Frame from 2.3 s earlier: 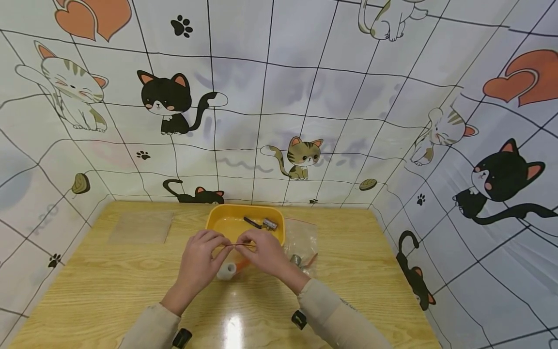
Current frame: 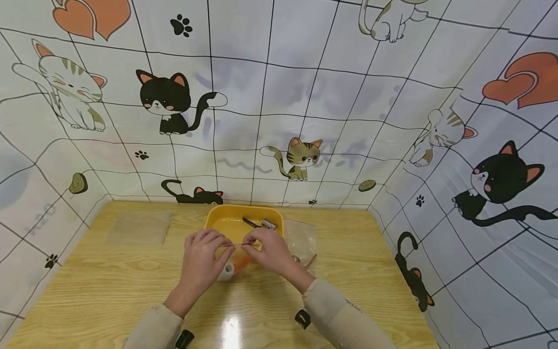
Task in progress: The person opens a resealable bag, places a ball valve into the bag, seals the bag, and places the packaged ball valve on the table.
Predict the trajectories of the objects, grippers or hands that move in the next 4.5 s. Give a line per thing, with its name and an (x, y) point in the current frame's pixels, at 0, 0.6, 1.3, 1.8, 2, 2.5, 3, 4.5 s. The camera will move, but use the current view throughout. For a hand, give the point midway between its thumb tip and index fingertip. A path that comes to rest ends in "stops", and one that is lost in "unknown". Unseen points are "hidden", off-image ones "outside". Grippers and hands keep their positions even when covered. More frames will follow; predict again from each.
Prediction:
left hand: (236, 249) (236, 248) (240, 248) (240, 248) (240, 248) (240, 248) (231, 247) (217, 244)
right hand: (244, 247) (247, 246) (246, 248) (249, 247) (250, 247) (253, 248) (253, 247) (261, 239)

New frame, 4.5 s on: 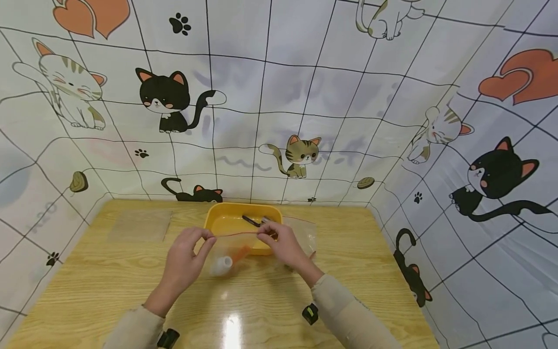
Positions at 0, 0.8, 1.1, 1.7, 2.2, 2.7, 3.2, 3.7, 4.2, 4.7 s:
clear zip bag containing a white and orange ball valve: (233, 258) (238, 260) (244, 269) (262, 277) (271, 284) (272, 286) (274, 293) stops
clear resealable plastic bag: (140, 226) (140, 226) (140, 226) (140, 226) (140, 226) (140, 226) (140, 226) (143, 228) (147, 240) (155, 241)
left hand: (217, 240) (225, 242) (227, 245) (223, 250) (198, 250) (179, 254) (171, 244) (166, 245) (172, 258) (174, 259)
right hand: (261, 236) (253, 252) (261, 253) (279, 262) (290, 271) (300, 257) (283, 256) (257, 269) (239, 272) (233, 274)

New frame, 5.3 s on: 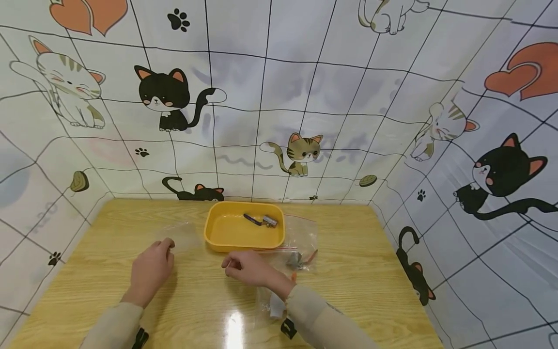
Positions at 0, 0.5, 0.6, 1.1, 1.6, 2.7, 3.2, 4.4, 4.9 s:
clear resealable plastic bag: (171, 240) (179, 248) (181, 254) (197, 281) (201, 279) (208, 267) (205, 261) stops
left hand: (174, 250) (175, 248) (176, 247) (208, 246) (221, 243) (215, 247) (226, 265) (227, 268) (225, 270)
right hand: (227, 271) (228, 260) (227, 256) (214, 256) (218, 259) (231, 266) (226, 267) (226, 267) (225, 271)

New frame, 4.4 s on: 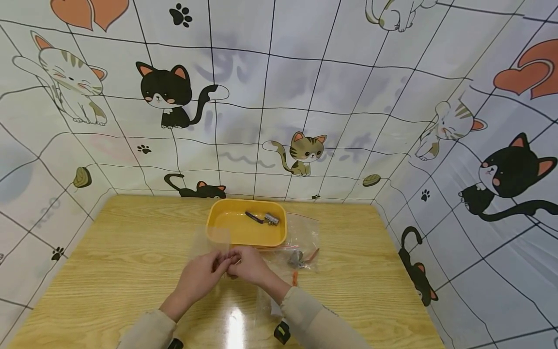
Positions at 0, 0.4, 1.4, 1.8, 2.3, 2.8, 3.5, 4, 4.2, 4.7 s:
clear resealable plastic bag: (208, 255) (207, 255) (206, 259) (207, 257) (216, 264) (218, 265) (215, 265) stops
metal ball valve with black handle: (266, 219) (266, 219) (266, 219) (266, 219) (266, 219) (266, 219) (261, 221) (262, 222) (260, 225) (249, 234)
left hand: (228, 266) (227, 268) (227, 273) (225, 277) (224, 259) (220, 255) (218, 252) (214, 252) stops
right hand: (227, 266) (226, 269) (232, 252) (234, 244) (231, 249) (236, 245) (266, 226) (268, 227) (264, 227) (251, 236)

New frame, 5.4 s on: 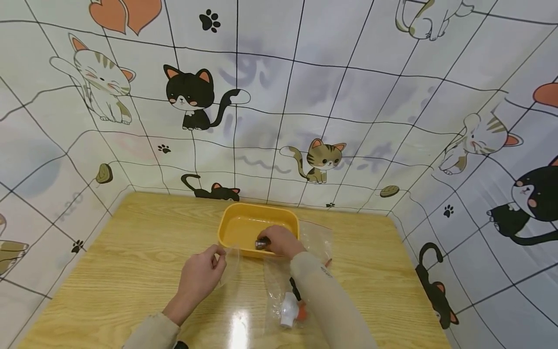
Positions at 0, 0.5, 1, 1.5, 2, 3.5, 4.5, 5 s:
clear resealable plastic bag: (226, 270) (227, 272) (230, 271) (228, 274) (226, 279) (228, 279) (234, 280) (237, 278)
metal ball valve with black handle: (264, 242) (263, 235) (249, 254) (238, 272) (233, 281) (228, 281) (232, 276) (234, 273)
left hand: (228, 258) (229, 257) (234, 254) (236, 254) (238, 256) (234, 249) (229, 245) (231, 251)
right hand: (264, 245) (261, 236) (249, 253) (242, 273) (237, 281) (238, 273) (238, 269) (250, 259)

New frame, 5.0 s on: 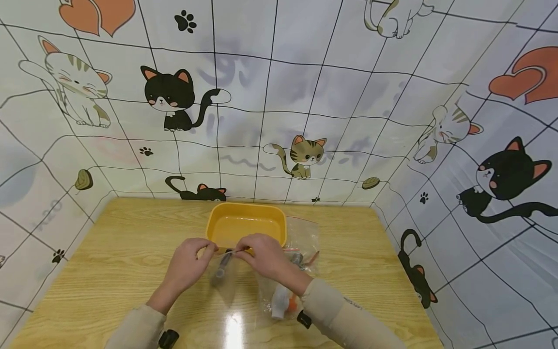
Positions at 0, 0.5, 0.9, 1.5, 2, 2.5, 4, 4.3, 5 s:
right hand: (238, 256) (245, 244) (246, 246) (235, 246) (221, 253) (224, 256) stops

